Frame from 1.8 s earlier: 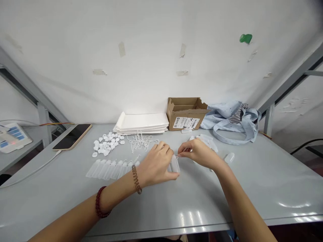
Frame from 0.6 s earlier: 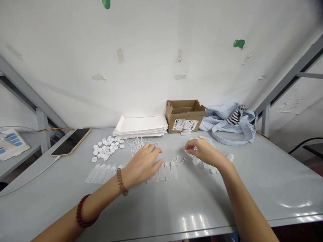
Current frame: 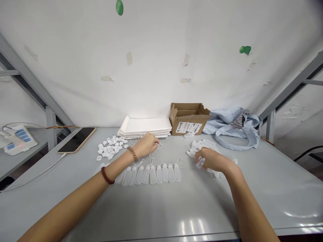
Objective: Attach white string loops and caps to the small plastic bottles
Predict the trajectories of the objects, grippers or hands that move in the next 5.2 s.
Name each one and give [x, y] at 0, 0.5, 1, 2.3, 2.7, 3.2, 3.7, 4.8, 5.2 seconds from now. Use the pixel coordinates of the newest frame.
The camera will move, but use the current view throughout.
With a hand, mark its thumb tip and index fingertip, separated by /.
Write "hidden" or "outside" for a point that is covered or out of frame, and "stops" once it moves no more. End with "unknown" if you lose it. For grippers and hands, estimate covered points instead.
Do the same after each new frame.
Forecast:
small translucent plastic bottle: [200, 163] [193, 146] [177, 142] [163, 152] [166, 151] [165, 162] [180, 157] [182, 172] [183, 173]
white string loop: [158, 145] [165, 129] [164, 131] [157, 146] [162, 141] [172, 148] [189, 140] [189, 168] [189, 164]
left hand: [157, 145]/[159, 145] [164, 129]/[165, 131] [163, 129]/[164, 131] [157, 144]/[159, 155] [169, 165]/[166, 141] [165, 166]/[171, 152] [183, 163]/[185, 148] [190, 184]/[180, 170] [191, 189]/[180, 170]
right hand: [208, 166]/[197, 164] [191, 149]/[191, 146] [179, 145]/[181, 143] [165, 157]/[164, 155] [169, 151]/[163, 160] [168, 153]/[168, 149] [187, 142]/[186, 147] [201, 169]/[198, 171] [198, 152]/[194, 155]

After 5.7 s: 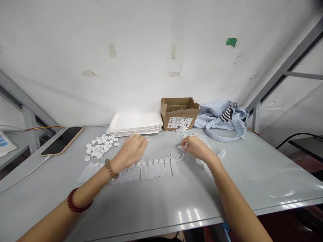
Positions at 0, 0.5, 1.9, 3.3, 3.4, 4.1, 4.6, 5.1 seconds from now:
small translucent plastic bottle: [183, 148] [181, 144] [165, 142] [176, 147] [178, 149] [180, 166] stops
white string loop: hidden [137, 139] [154, 145] [185, 131] [183, 137] [186, 159] stops
left hand: [149, 142]/[148, 148] [136, 136]/[138, 139] [158, 145]/[155, 149] [179, 155]/[183, 138] [182, 158]/[182, 143] [189, 177]/[180, 162] [188, 174]/[179, 163] [172, 162]/[168, 154]
right hand: [186, 149]/[181, 148] [182, 145]/[179, 142] [168, 145]/[162, 134] [185, 133]/[181, 132] [186, 138]/[186, 139] [191, 157]/[188, 161] [189, 149]/[193, 156] [188, 149]/[183, 146]

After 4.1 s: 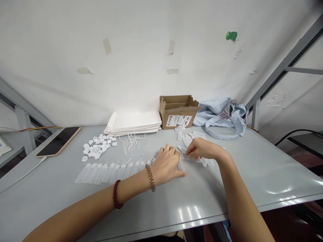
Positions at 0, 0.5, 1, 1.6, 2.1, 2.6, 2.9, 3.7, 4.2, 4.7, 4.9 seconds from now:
small translucent plastic bottle: [182, 149] [183, 147] [183, 146] [169, 142] [166, 143] [164, 144] [157, 147] [152, 152] [149, 156] [145, 150] [146, 150]
white string loop: hidden hidden hidden [127, 144] [124, 136] [126, 133] [138, 143] [145, 157] [159, 142] [151, 145] [152, 147]
left hand: [189, 176]/[179, 161] [188, 173]/[178, 162] [171, 161]/[167, 153] [126, 146]/[127, 151] [124, 137]/[124, 142] [127, 135]/[127, 137] [137, 144]/[134, 149] [146, 151]/[148, 161] [152, 163]/[153, 148] [148, 158]/[148, 145] [149, 158]/[147, 146]
right hand: [191, 156]/[188, 159] [189, 147]/[193, 154] [188, 147]/[182, 145] [170, 144]/[168, 140] [166, 145]/[164, 142] [164, 146]/[162, 142] [159, 149]/[155, 141] [154, 153]/[149, 146] [152, 154]/[146, 150] [155, 145]/[156, 144] [157, 145]/[155, 145]

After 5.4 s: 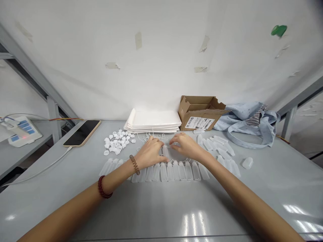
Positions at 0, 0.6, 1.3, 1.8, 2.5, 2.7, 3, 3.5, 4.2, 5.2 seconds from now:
small translucent plastic bottle: hidden hidden hidden [200, 140] [195, 138] [190, 136] [174, 150] [171, 153] [172, 155] [176, 155]
white string loop: hidden hidden [164, 140] [168, 125] [153, 130] [157, 126] [159, 137] [166, 144] [176, 138] [179, 144]
left hand: [171, 160]/[165, 149] [170, 162]/[164, 150] [163, 142]/[163, 145] [166, 125]/[167, 129] [156, 124]/[155, 126] [156, 130]/[156, 126] [157, 142]/[159, 139] [164, 149]/[166, 148] [168, 161]/[170, 141] [175, 162]/[181, 146]
right hand: [173, 146]/[170, 147] [170, 148]/[165, 149] [182, 137]/[176, 138] [208, 129]/[204, 129] [199, 141]/[196, 137] [193, 140]/[191, 131] [174, 156]/[172, 137] [172, 160]/[167, 144] [174, 155]/[165, 150] [180, 150]/[173, 139]

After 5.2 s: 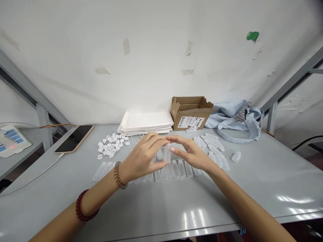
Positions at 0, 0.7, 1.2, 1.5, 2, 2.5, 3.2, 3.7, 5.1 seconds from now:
small translucent plastic bottle: [167, 153] [164, 149] [163, 151] [162, 152] [158, 152] [157, 154] [157, 154] [157, 154] hidden
small translucent plastic bottle: hidden hidden hidden hidden hidden [201, 142] [203, 142] [195, 141] [161, 154]
white string loop: hidden hidden hidden hidden hidden hidden [156, 141] [159, 140] [162, 168]
left hand: [166, 160]/[171, 145] [168, 156]/[164, 145] [167, 158]/[163, 149] [168, 160]/[163, 149] [167, 162]/[162, 150] [152, 140]/[155, 140] [157, 139]/[159, 138] [158, 137]/[159, 141] [163, 154]/[163, 155]
right hand: [170, 148]/[164, 138] [175, 144]/[169, 147] [175, 146]/[168, 149] [174, 147]/[166, 147] [177, 152]/[162, 149] [180, 144]/[169, 143] [202, 141]/[201, 141] [195, 142]/[196, 143] [165, 158]/[157, 151]

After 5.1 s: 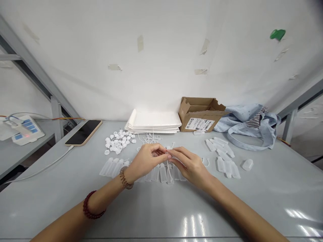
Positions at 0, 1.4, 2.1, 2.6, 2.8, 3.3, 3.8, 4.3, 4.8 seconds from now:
small translucent plastic bottle: [170, 155] [172, 154] [178, 154] [177, 149] [177, 147] [176, 151] [176, 153] stops
white string loop: [169, 169] [162, 164] [174, 144] [188, 139] [184, 146] [182, 146] [181, 147] [179, 146] hidden
left hand: [172, 155]/[171, 156] [170, 154]/[165, 153] [181, 163]/[179, 145] [180, 158]/[178, 144] [180, 156]/[178, 142] [179, 161]/[176, 149] [179, 161]/[175, 150] [174, 146]/[175, 149] [162, 143]/[170, 148]
right hand: [173, 159]/[165, 151] [176, 156]/[168, 149] [180, 148]/[173, 148] [185, 144]/[183, 133] [188, 142]/[187, 140] [189, 146]/[185, 148] [188, 147]/[183, 150] [185, 147]/[179, 147] [181, 149]/[171, 147]

